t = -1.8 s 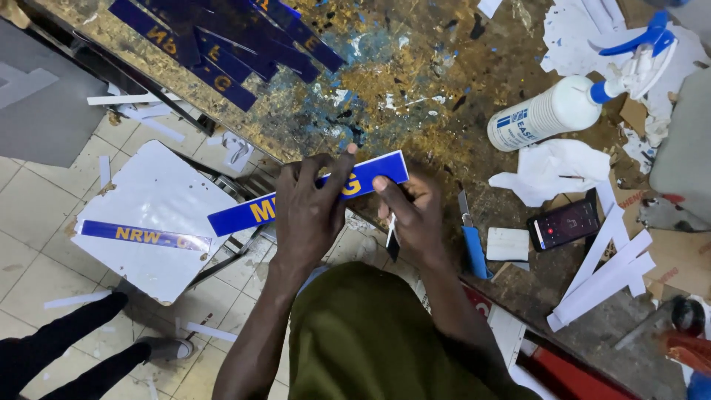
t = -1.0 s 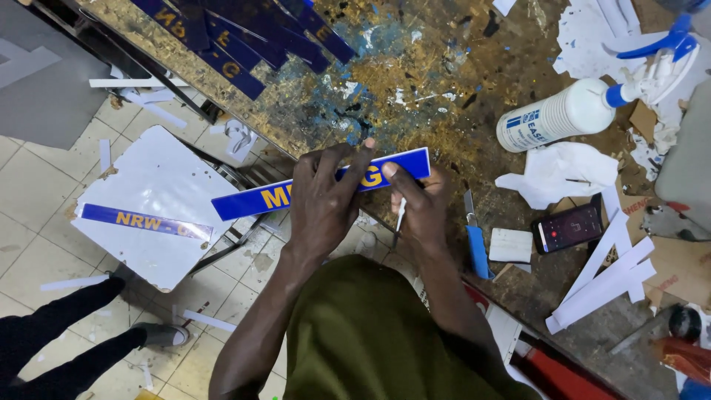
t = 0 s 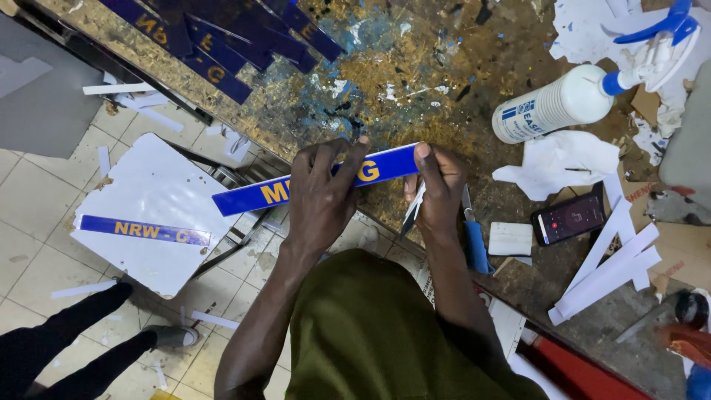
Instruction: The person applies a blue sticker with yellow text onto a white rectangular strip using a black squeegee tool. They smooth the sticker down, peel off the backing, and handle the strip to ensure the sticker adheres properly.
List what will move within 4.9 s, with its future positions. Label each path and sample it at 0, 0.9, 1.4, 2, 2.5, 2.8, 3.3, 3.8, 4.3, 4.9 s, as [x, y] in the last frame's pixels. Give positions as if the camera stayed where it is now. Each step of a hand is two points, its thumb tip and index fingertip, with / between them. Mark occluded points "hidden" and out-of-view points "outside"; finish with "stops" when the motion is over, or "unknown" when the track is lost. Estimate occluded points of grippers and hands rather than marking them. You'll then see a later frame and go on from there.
white strip with blue MFG - G sticker: [319, 180] [365, 170] [364, 192] [377, 165] [370, 157] [376, 160] [378, 163] [372, 166] [388, 156] [388, 156]
white card squeegee with black edge: [413, 208] [423, 210] [410, 212] [426, 192] [429, 191] [436, 185] [405, 185] [389, 166] [362, 180] [355, 181]
left hand: [356, 181]/[366, 142] [375, 174]/[389, 159] [379, 183]/[394, 197] [307, 194]/[310, 187] [320, 188]/[325, 186] [334, 196]/[339, 191] [340, 197]/[338, 195] [341, 199]/[341, 198] stops
right hand: [421, 145]/[407, 178] [421, 150]/[403, 145] [397, 154]/[398, 178] [439, 136]/[434, 157] [444, 154]/[415, 145] [455, 155]/[426, 152] [416, 151]/[393, 155] [380, 178]/[386, 162] [362, 185]/[369, 179] [370, 185]/[368, 176]

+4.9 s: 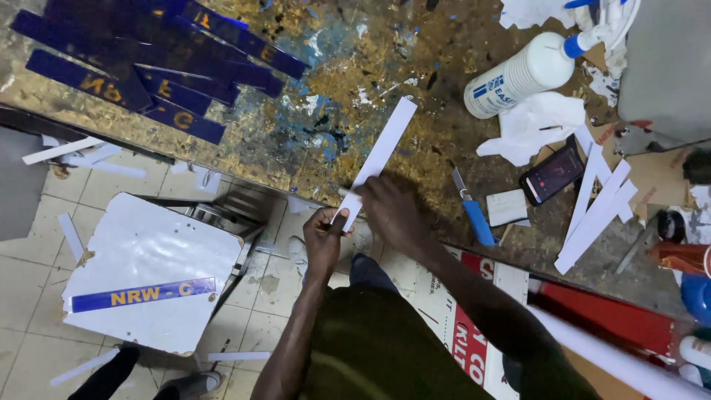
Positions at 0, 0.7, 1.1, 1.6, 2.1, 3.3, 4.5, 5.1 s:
white card squeegee with black edge: [350, 192] [383, 105] [370, 145] [387, 104] [400, 90] [379, 152] [350, 224] [406, 182]
left hand: [345, 211]/[345, 216] [345, 213]/[344, 218] [347, 213]/[346, 220] [344, 211]/[342, 216] [343, 212]/[340, 218] [341, 220]/[347, 220] [307, 207]/[338, 217] [347, 211]/[349, 217]
right hand: [366, 193]/[361, 184] [395, 123]/[394, 112] [390, 156]/[384, 145] [404, 121]/[403, 108] [413, 102]/[412, 87] [376, 164]/[386, 146] [357, 235]/[357, 214] [410, 180]/[417, 157]

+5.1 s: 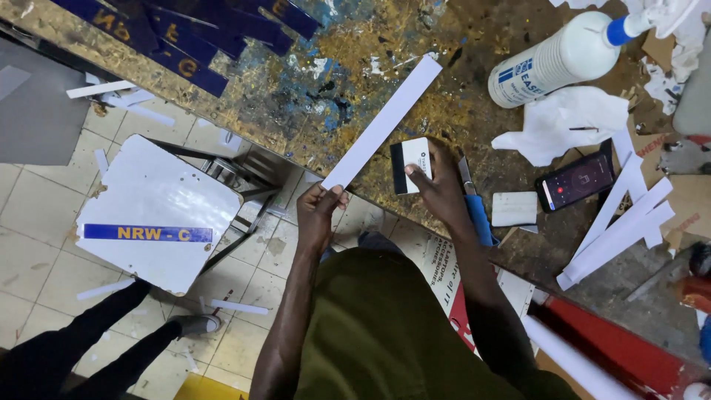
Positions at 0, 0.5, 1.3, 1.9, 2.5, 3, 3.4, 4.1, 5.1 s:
white strip with blue MFG - G sticker: [381, 123] [402, 104] [416, 141] [342, 168] [409, 136] [452, 153] [457, 155] [245, 243] [265, 235]
white card squeegee with black edge: [411, 166] [420, 153] [425, 152] stops
left hand: [340, 186]/[342, 192] [348, 185]/[351, 188] [314, 177]/[337, 193] [294, 239]/[297, 200] [372, 296]/[405, 248] [447, 244]/[462, 223] [435, 238]/[443, 220] [275, 231]/[248, 215] [221, 241]/[223, 220]
right hand: [409, 162]/[424, 140] [429, 152]/[439, 128] [371, 163]/[363, 159] [289, 178]/[285, 152] [363, 152]/[352, 145] [404, 169]/[409, 194] [405, 191]/[407, 215] [291, 237]/[268, 219] [313, 220]/[311, 219]

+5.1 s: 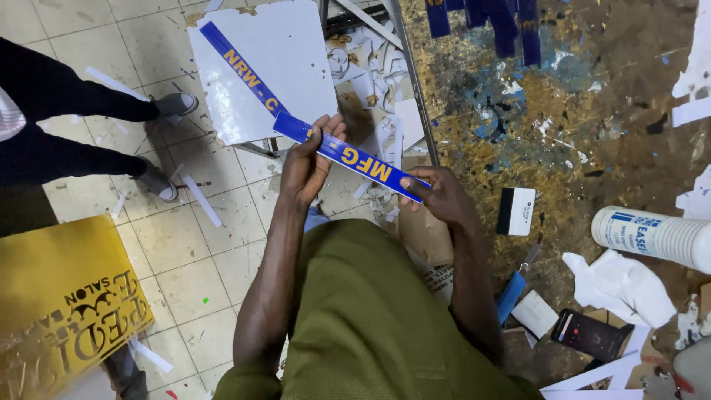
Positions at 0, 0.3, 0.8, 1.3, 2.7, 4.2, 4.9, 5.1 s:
white strip with blue MFG - G sticker: [352, 158] [363, 164] [390, 139] [427, 167] [395, 145] [376, 160] [342, 133] [335, 128]
left hand: [318, 129]/[328, 117] [290, 122]/[300, 109] [336, 120]/[370, 109] [427, 122]/[451, 127] [408, 84]/[427, 95] [352, 96]/[372, 93] [329, 107]/[338, 98] [318, 96]/[324, 89]
right hand: [403, 181]/[397, 179] [421, 190]/[414, 186] [442, 185]/[432, 181] [427, 170]/[423, 189] [396, 150]/[390, 158] [404, 209]/[394, 202] [367, 182]/[359, 177] [360, 178]/[353, 174]

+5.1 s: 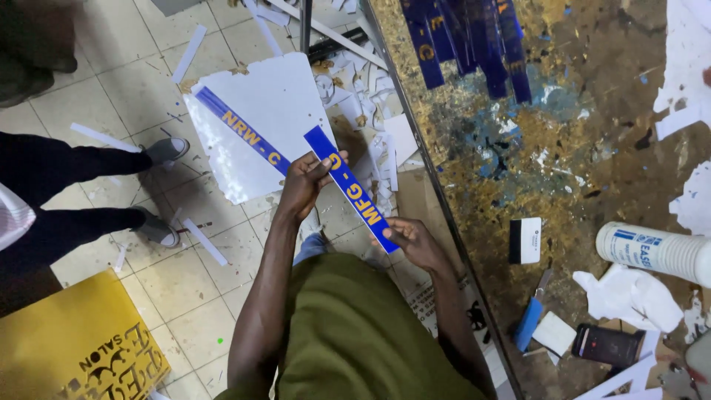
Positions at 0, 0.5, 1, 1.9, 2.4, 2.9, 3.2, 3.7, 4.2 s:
white strip with blue MFG - G sticker: [352, 189] [340, 186] [345, 176] [272, 128] [266, 119] stops
left hand: [333, 161]/[338, 152] [313, 142]/[305, 124] [218, 112]/[216, 108] [290, 184]/[282, 177] [377, 202]/[373, 179] [475, 276]/[495, 252] [509, 282]/[533, 259] [494, 128]/[497, 101] [460, 51]/[463, 36]
right hand: [381, 232]/[372, 227] [377, 222]/[368, 216] [372, 207]/[367, 202] [311, 160]/[317, 151] [354, 191]/[341, 188] [476, 227]/[431, 207] [575, 255]/[507, 219] [517, 141]/[506, 127] [472, 50]/[504, 18]

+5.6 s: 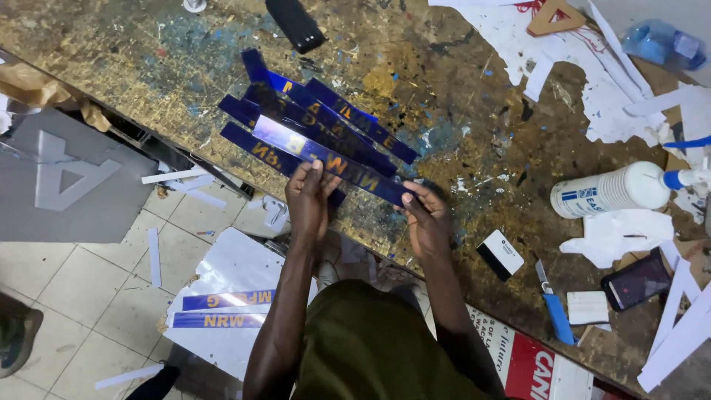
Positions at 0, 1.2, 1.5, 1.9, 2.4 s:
blue NRW - B sticker strip: [333, 162] [358, 188] [335, 177] [290, 195] [306, 200]
left hand: [326, 166]/[330, 166] [396, 198]/[406, 187] [390, 196]/[396, 183] [366, 196]/[374, 210] [306, 193]/[317, 178]
right hand: [404, 197]/[404, 183] [444, 202]/[421, 205] [408, 203]/[395, 206] [372, 199]/[361, 206] [388, 201]/[375, 206]

